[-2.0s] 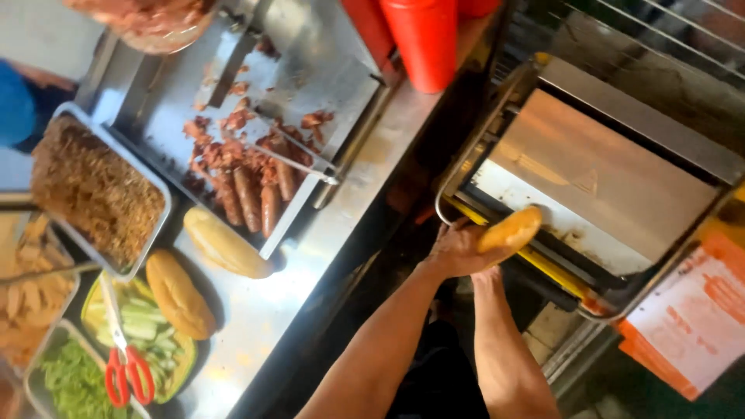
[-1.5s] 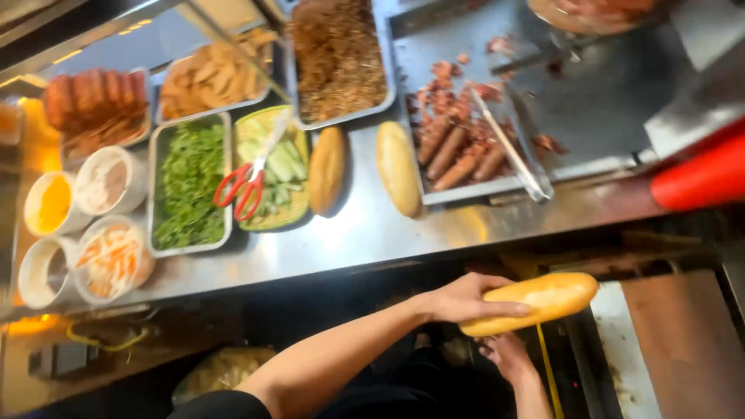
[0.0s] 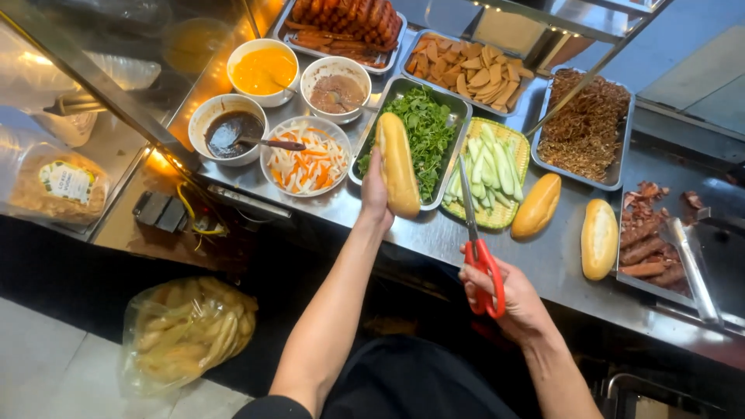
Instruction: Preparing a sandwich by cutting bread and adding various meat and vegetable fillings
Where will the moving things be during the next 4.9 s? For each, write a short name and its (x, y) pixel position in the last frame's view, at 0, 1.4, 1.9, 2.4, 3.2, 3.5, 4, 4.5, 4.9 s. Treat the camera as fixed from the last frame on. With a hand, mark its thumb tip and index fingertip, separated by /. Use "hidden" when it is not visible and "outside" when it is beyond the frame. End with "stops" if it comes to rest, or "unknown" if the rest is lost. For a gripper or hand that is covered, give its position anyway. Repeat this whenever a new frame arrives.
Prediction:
bread roll: (398, 164) (455, 167) (450, 191) (452, 214) (415, 245) (361, 231) (357, 178) (290, 105) (209, 114)
red-handled scissors: (474, 241) (479, 227) (498, 235) (564, 253) stops
metal spoon with yellow spread: (279, 84) (279, 84) (279, 84) (279, 84) (279, 84) (279, 84) (279, 84) (279, 84) (291, 71)
left hand: (376, 147)/(395, 151) (446, 154)/(445, 141) (441, 176)/(434, 161) (444, 227)/(439, 193) (399, 256)/(387, 216) (341, 253)/(356, 222) (321, 213)/(331, 151) (309, 144)/(266, 109) (240, 148)/(187, 113)
right hand: (463, 267)/(462, 250) (475, 235)/(454, 247) (500, 245)/(470, 250) (543, 267)/(556, 260) (425, 240)/(428, 184) (386, 241)/(362, 205) (369, 201)/(388, 135) (303, 123)/(311, 71) (294, 82)/(293, 55)

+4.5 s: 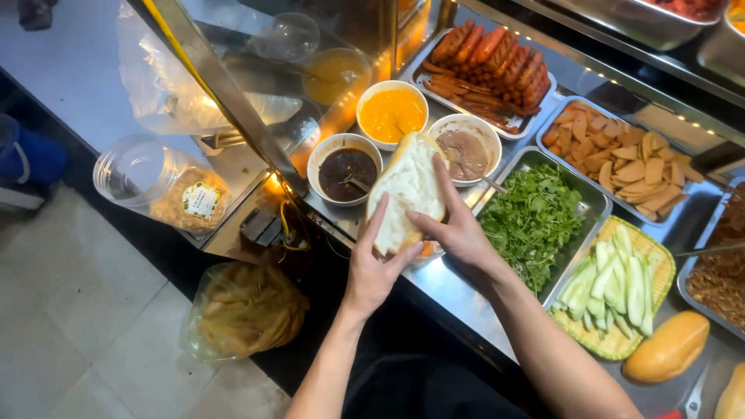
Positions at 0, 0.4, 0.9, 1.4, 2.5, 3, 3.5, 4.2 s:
bread roll: (409, 193) (327, 180) (323, 161) (324, 162) (342, 131) (340, 141) (379, 145) (381, 146)
metal spoon with yellow spread: (398, 128) (411, 130) (396, 118) (394, 130) (369, 205) (395, 142) stops
metal spoon with pâté: (487, 180) (487, 180) (487, 180) (487, 180) (487, 180) (487, 180) (457, 158) (478, 176)
left hand: (420, 247)/(384, 193) (347, 222)/(307, 174) (339, 209)/(301, 161) (341, 202)/(304, 154) (342, 196)/(319, 125) (351, 192)/(321, 133) (388, 195)/(357, 135) (389, 192)/(361, 131)
right hand: (417, 213)/(439, 156) (410, 141)/(417, 114) (405, 124)/(402, 120) (415, 128)/(407, 127) (403, 226)/(388, 217) (434, 169)/(448, 150) (469, 160)/(464, 162) (503, 181)/(490, 176)

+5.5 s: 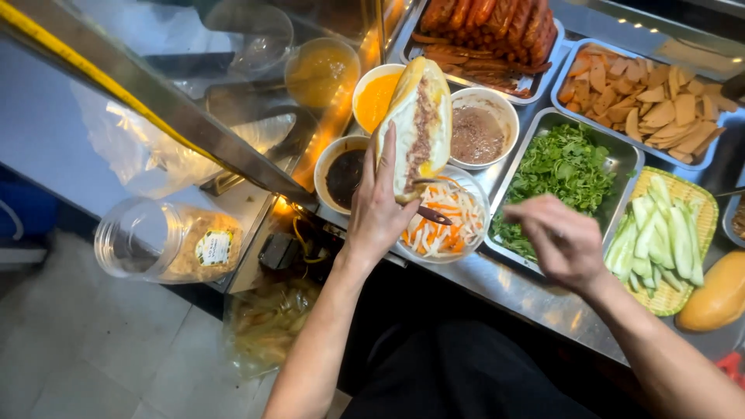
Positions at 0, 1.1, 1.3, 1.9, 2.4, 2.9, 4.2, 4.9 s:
bread roll: (416, 128) (555, 212) (660, 286) outside outside outside outside (516, 270)
metal spoon with pâté: (512, 219) (481, 152) stops
metal tongs: hidden outside outside outside outside outside outside (580, 234)
left hand: (414, 202)/(389, 124) (536, 269)/(529, 183) (631, 337)/(634, 248) outside outside outside outside/(707, 279) (541, 311)/(482, 265)
right hand: (513, 225)/(494, 217) outside outside outside outside outside outside (605, 277)/(610, 252)

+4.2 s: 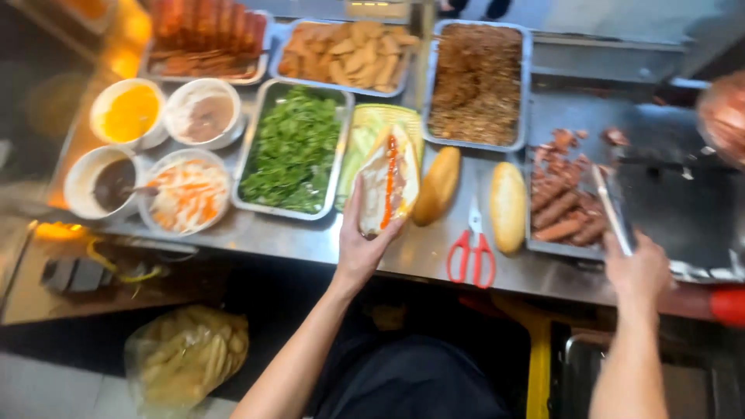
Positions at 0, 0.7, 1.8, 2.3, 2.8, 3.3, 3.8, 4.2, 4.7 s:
bread roll: (387, 182) (214, 219) (211, 206) (229, 202) (255, 183) (256, 186) (266, 188) (269, 180) (282, 147)
metal tongs: (613, 212) (341, 181) (343, 195) (353, 188) (337, 184) (410, 184) (416, 191) (411, 185) (387, 162)
bunch of green herbs: hidden (292, 175) (246, 213) (261, 208) (291, 187) (286, 190) (295, 193) (300, 189) (308, 162)
bunch of green herbs: hidden hidden (258, 197) (265, 185) (234, 178) (256, 179) (263, 183) (265, 176) (283, 144)
cucumber strip: hidden hidden hidden hidden hidden (333, 165) (333, 165) (328, 158) (300, 123)
left hand: (398, 220)/(350, 176) (246, 247)/(186, 225) (248, 237)/(175, 210) (259, 235)/(198, 203) (298, 220)/(223, 186) (291, 221)/(225, 185) (286, 222)/(239, 183) (285, 216)/(247, 172) (305, 188)/(252, 146)
right hand: (600, 239)/(630, 235) (333, 206)/(337, 185) (338, 215)/(336, 195) (335, 208)/(337, 189) (317, 215)/(317, 183) (398, 210)/(407, 186) (400, 213)/(410, 198) (393, 211)/(407, 191) (368, 188)/(377, 168)

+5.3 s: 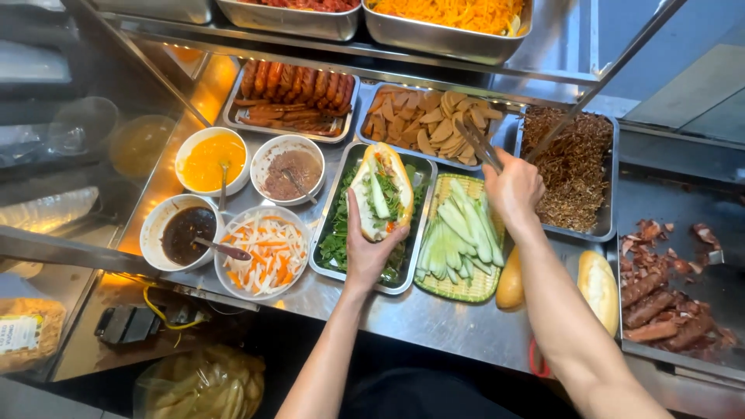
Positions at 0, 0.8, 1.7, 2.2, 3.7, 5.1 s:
bread roll: (383, 192) (379, 168) (363, 162) (349, 163) (298, 149) (236, 169)
metal tongs: (481, 147) (468, 163) (443, 123) (436, 128) (376, 116) (334, 124)
bunch of green herbs: (384, 204) (378, 179) (363, 175) (351, 176) (307, 163) (250, 174)
bunch of green herbs: (388, 186) (383, 163) (370, 166) (356, 164) hidden hidden
cucumber strip: (378, 194) (369, 166) (353, 163) (339, 164) hidden hidden
pale pork roll slice: (462, 121) (444, 132) (366, 143) (351, 141) (296, 129) (232, 148)
pale pork roll slice: hidden hidden (420, 103) (409, 106) (286, 152) (215, 168)
orange-edged pork slice: hidden hidden hidden hidden (319, 93) (240, 187)
left hand: (410, 229)/(347, 186) (395, 202)/(356, 159) (382, 201)/(333, 157) (368, 198)/(321, 158) (327, 182)/(269, 150) (268, 193)/(208, 174)
right hand: (485, 173)/(493, 157) (475, 192)/(485, 173) (439, 147)/(454, 135) (434, 149)/(443, 138) (383, 137)/(392, 118) (349, 133)/(343, 121)

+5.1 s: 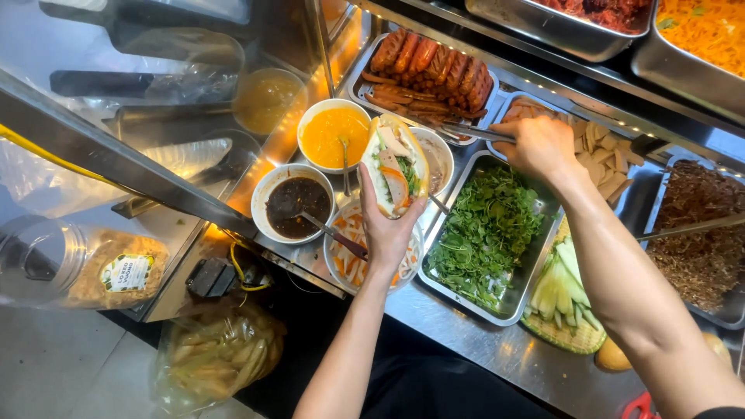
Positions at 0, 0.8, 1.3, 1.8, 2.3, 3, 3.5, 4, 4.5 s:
bread roll: (395, 165) (321, 159) (326, 146) (388, 159) (646, 312) outside outside outside outside
metal tongs: (480, 133) (405, 104) (417, 126) (456, 207) outside outside outside outside outside
bunch of green herbs: (409, 175) (336, 166) (341, 157) hidden hidden hidden hidden hidden hidden
pale pork roll slice: (393, 141) (317, 132) (325, 121) (385, 126) (669, 282) outside hidden hidden hidden
pale pork roll slice: (389, 164) (309, 154) (313, 140) (379, 152) (679, 323) outside hidden hidden hidden
orange-edged pork slice: (393, 186) (322, 179) (328, 168) (386, 186) (626, 335) outside outside outside outside
brown roast pork slice: hidden (369, 93) (369, 81) (400, 163) (643, 313) outside outside outside outside
left hand: (425, 201)/(359, 161) (354, 194)/(286, 158) (353, 184)/(291, 143) (414, 209)/(345, 156) (640, 373)/(600, 288) outside/(711, 365) outside/(732, 343) outside outside
right hand: (495, 148)/(489, 132) (421, 116)/(415, 103) (431, 150)/(437, 132) (473, 244)/(479, 211) outside outside outside outside outside

